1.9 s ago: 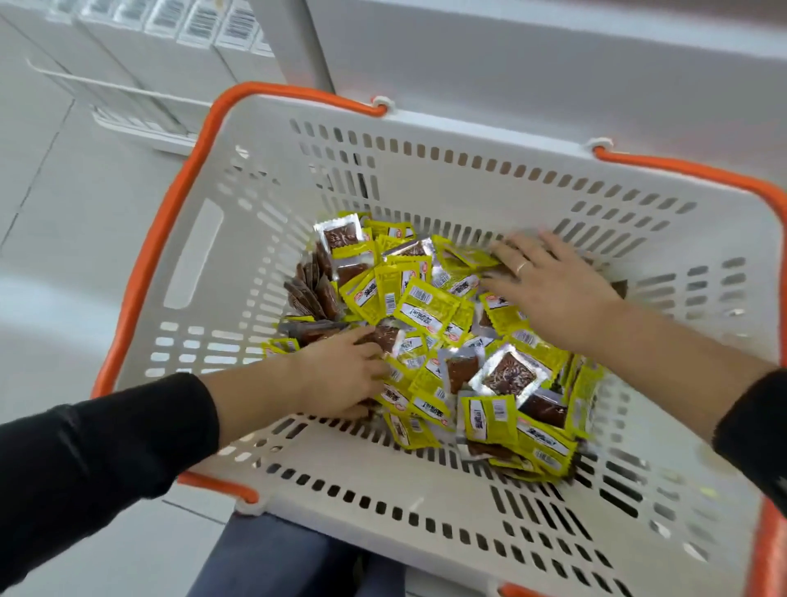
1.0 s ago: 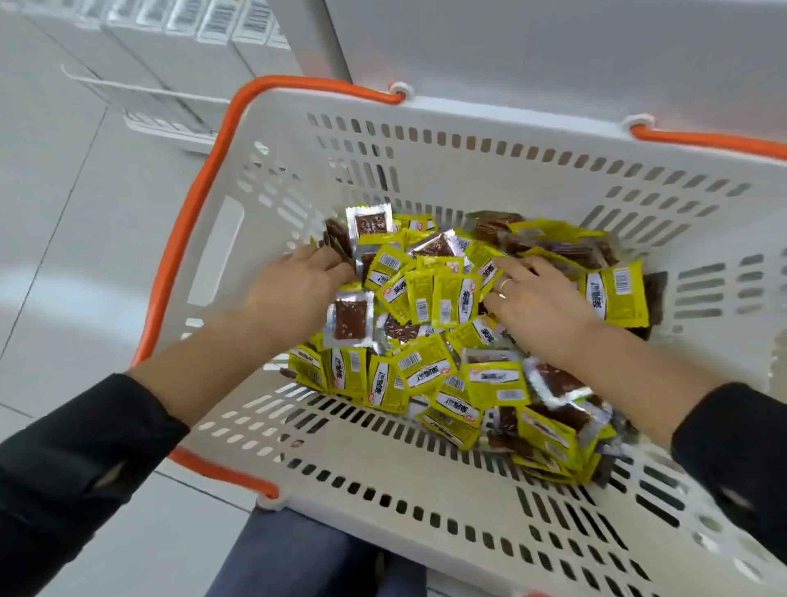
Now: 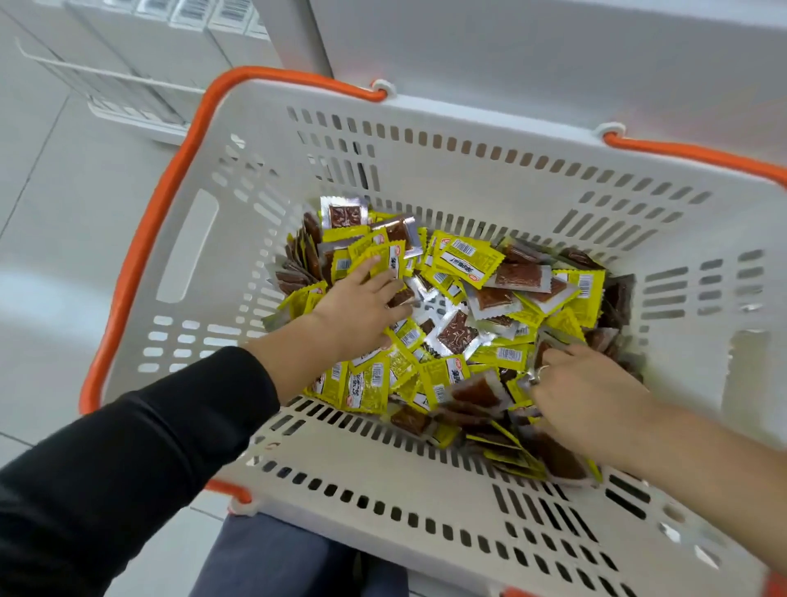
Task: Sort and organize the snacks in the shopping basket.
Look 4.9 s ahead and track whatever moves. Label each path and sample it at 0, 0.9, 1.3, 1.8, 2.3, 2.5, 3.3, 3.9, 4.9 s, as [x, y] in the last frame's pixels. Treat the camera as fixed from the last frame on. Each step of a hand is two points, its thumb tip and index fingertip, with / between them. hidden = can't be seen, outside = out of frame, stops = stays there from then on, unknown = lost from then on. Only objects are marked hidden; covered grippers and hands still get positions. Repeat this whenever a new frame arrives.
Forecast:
pile of small yellow snack packets: [449, 338] [452, 331] [442, 331] [446, 317] [440, 342] [439, 338] [448, 335] [465, 333] [460, 334]
left hand: [396, 336]/[413, 298] [349, 363]/[347, 346] [291, 297]/[296, 275] [284, 319]/[298, 289] [324, 282]/[313, 280] [367, 265]/[319, 245] [332, 281]/[320, 265] [420, 304]/[396, 257] [623, 364]/[643, 302]
right hand: [536, 406]/[538, 400] [529, 421]/[524, 441] [436, 410]/[419, 393] [341, 369]/[300, 342] [458, 345]/[442, 322] [426, 332]/[416, 315] [443, 332]/[460, 333] [464, 354]/[463, 336] [741, 321]/[752, 270]

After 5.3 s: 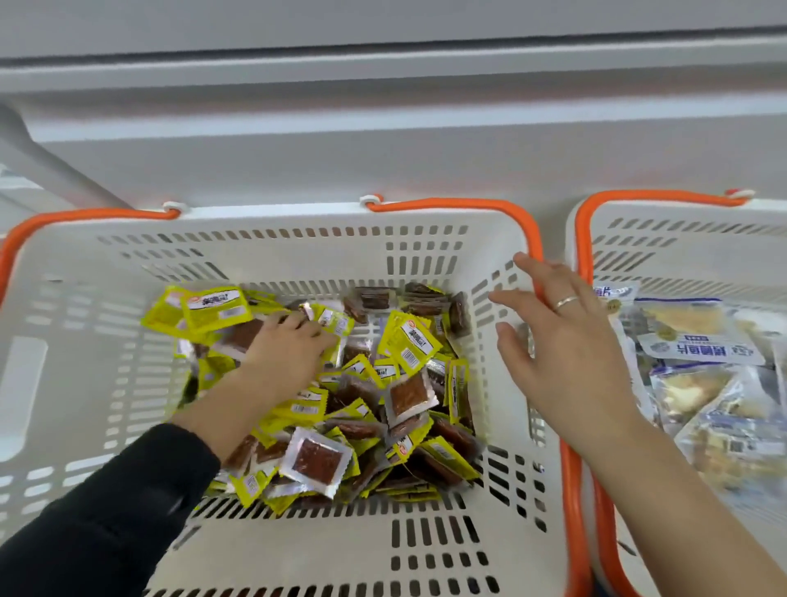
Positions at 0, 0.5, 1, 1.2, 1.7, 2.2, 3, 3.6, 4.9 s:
pile of small yellow snack packets: [332, 394] [316, 386] [310, 399] [306, 397] [312, 393] [301, 397] [359, 484] [304, 412] [291, 392]
clear fish fillet packet: hidden hidden hidden hidden [379, 361] [363, 347] outside hidden hidden
left hand: [318, 350]/[336, 333] [457, 421]/[460, 340] [323, 377]/[311, 388] [299, 378]/[300, 391] [288, 383]/[288, 404] [271, 347]/[282, 349] [595, 322]/[616, 307] [386, 439]/[389, 386] [223, 349]/[230, 308]
right hand: [513, 319]/[499, 294] [508, 319]/[499, 297] [416, 348]/[407, 333] [427, 355]/[418, 349] [395, 371]/[378, 309] [374, 333]/[379, 330] outside [412, 388]/[417, 375] [272, 448]/[303, 376]

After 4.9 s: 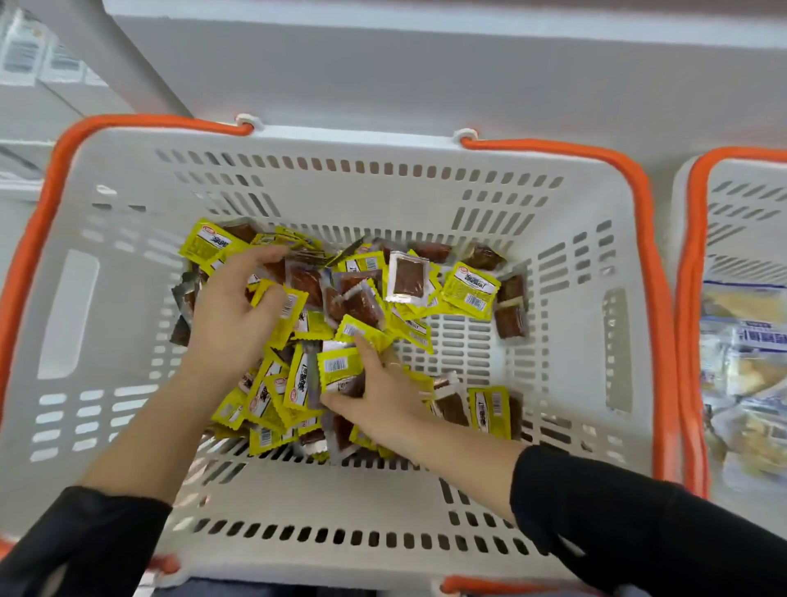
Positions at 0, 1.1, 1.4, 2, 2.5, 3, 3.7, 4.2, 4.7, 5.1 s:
pile of small yellow snack packets: [350, 338] [356, 335] [353, 330] [351, 342] [355, 354] [367, 350] [363, 352] [360, 361] [367, 353] [366, 350]
left hand: [282, 286]/[291, 244] [320, 368]/[346, 308] [246, 348]/[266, 299] [238, 268]/[219, 236] [394, 423]/[388, 391] [325, 276]/[302, 269] [369, 407]/[365, 388] [302, 386]/[281, 407] [363, 389]/[368, 329] [339, 423]/[362, 366]
right hand: [319, 395]/[350, 326] [384, 361]/[378, 339] [391, 386]/[350, 367] [427, 320]/[452, 332] [324, 304]/[309, 261] [407, 359]/[424, 349] [364, 332]/[355, 299] [420, 351]/[428, 336] [417, 357]/[410, 342] [411, 432]/[398, 381]

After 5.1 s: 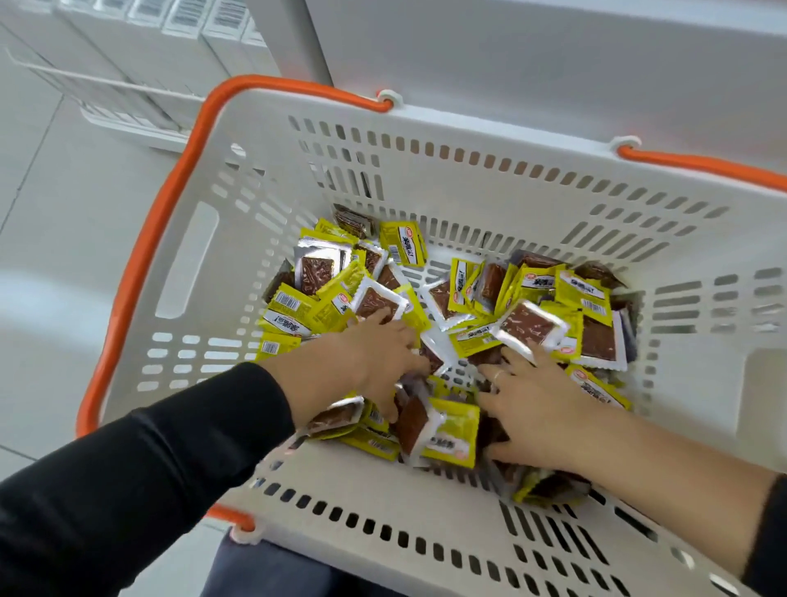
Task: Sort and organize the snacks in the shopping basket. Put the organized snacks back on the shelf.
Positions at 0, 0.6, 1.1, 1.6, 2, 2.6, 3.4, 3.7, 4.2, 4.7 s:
pile of small yellow snack packets: [443, 351] [446, 351] [447, 344] [446, 337] [445, 338] [445, 346] [464, 393] stops
left hand: [400, 417]/[429, 365] [354, 390]/[371, 338] [355, 339]/[394, 316] [388, 429]/[396, 354] [378, 344]/[420, 308] [351, 280]/[353, 257] outside outside [784, 457]/[761, 464] [665, 421]/[629, 411]
right hand: [476, 446]/[467, 389] [442, 448]/[424, 399] [479, 357]/[460, 334] [450, 445]/[450, 401] [417, 420]/[407, 361] [486, 396]/[468, 364] outside outside outside outside

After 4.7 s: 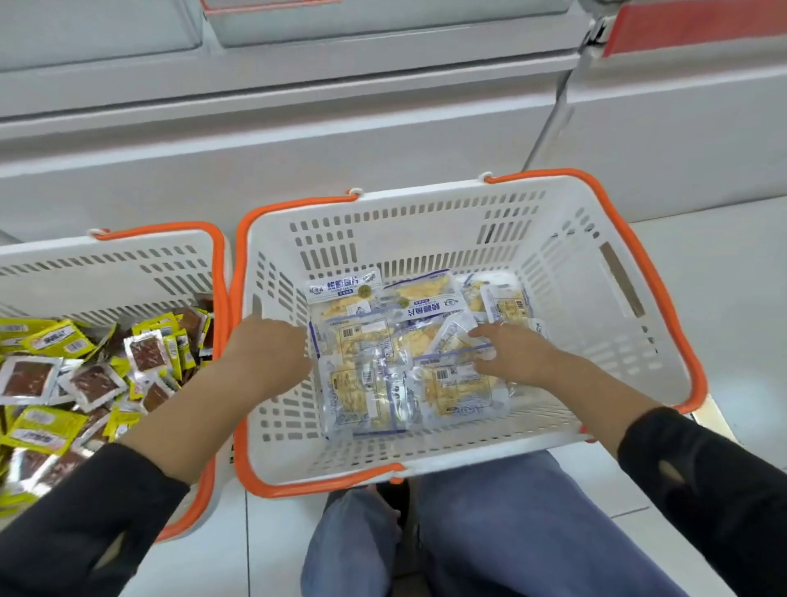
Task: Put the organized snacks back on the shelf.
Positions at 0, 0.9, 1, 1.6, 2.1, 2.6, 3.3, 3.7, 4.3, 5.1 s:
stack of clear fish fillet packets: [430, 330] [425, 327] [429, 332] [527, 311] [463, 306] [507, 308] [536, 309] [465, 301] [455, 312] [489, 318]
clear fish fillet packet: hidden [445, 373] [445, 373] [444, 347] [454, 294] hidden hidden hidden hidden hidden
clear fish fillet packet: hidden hidden hidden hidden [435, 355] [434, 353] [431, 306] [437, 309] hidden hidden
clear fish fillet packet: hidden hidden hidden [365, 289] [365, 289] [365, 289] [365, 289] [365, 289] [365, 289] [390, 264]
left hand: [309, 347]/[293, 352] [402, 318]/[394, 288] [411, 317]/[406, 292] [436, 349]/[430, 337] [421, 266]/[433, 292] [425, 311]/[412, 309] [415, 291]/[422, 242] [418, 290]/[402, 272] [430, 288]/[404, 294] [381, 290]/[376, 281]
right hand: [472, 363]/[468, 329] [480, 311]/[477, 288] [456, 319]/[460, 304] [533, 299]/[536, 296] [443, 323]/[447, 296] [509, 313]/[502, 299] [537, 305]/[539, 292] [448, 305]/[442, 288] [457, 283]/[451, 296] [490, 310]/[491, 298]

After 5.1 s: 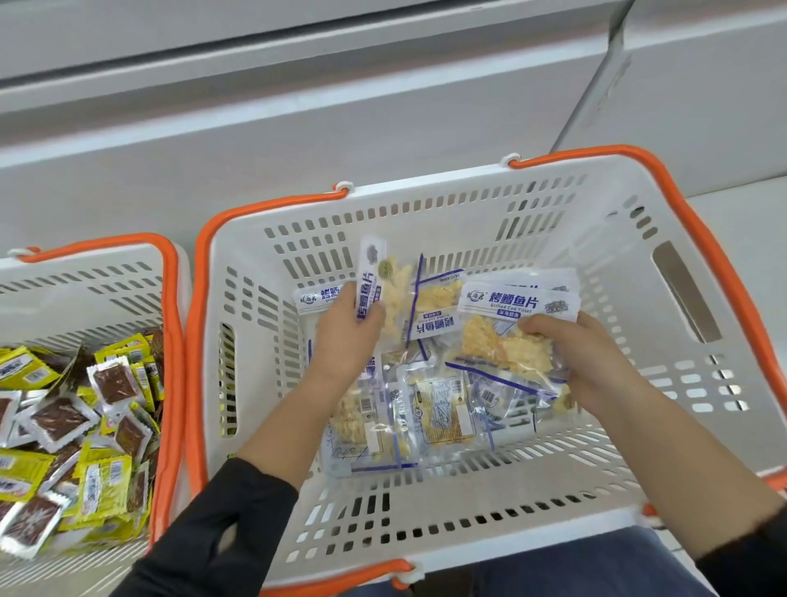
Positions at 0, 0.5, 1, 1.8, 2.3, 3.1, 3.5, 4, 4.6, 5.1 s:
stack of clear fish fillet packets: [514, 330] [534, 320] [452, 322] outside outside outside outside hidden hidden hidden
clear fish fillet packet: [387, 295] [473, 348] hidden hidden hidden hidden hidden hidden hidden hidden
clear fish fillet packet: [365, 428] [365, 428] [365, 428] hidden hidden hidden hidden hidden [355, 412] [352, 318]
clear fish fillet packet: [440, 412] [440, 412] [440, 412] hidden hidden hidden hidden hidden [436, 397] [453, 302]
left hand: [382, 302]/[375, 290] [412, 286]/[399, 271] unknown
right hand: [516, 324]/[517, 307] [515, 296]/[504, 290] unknown

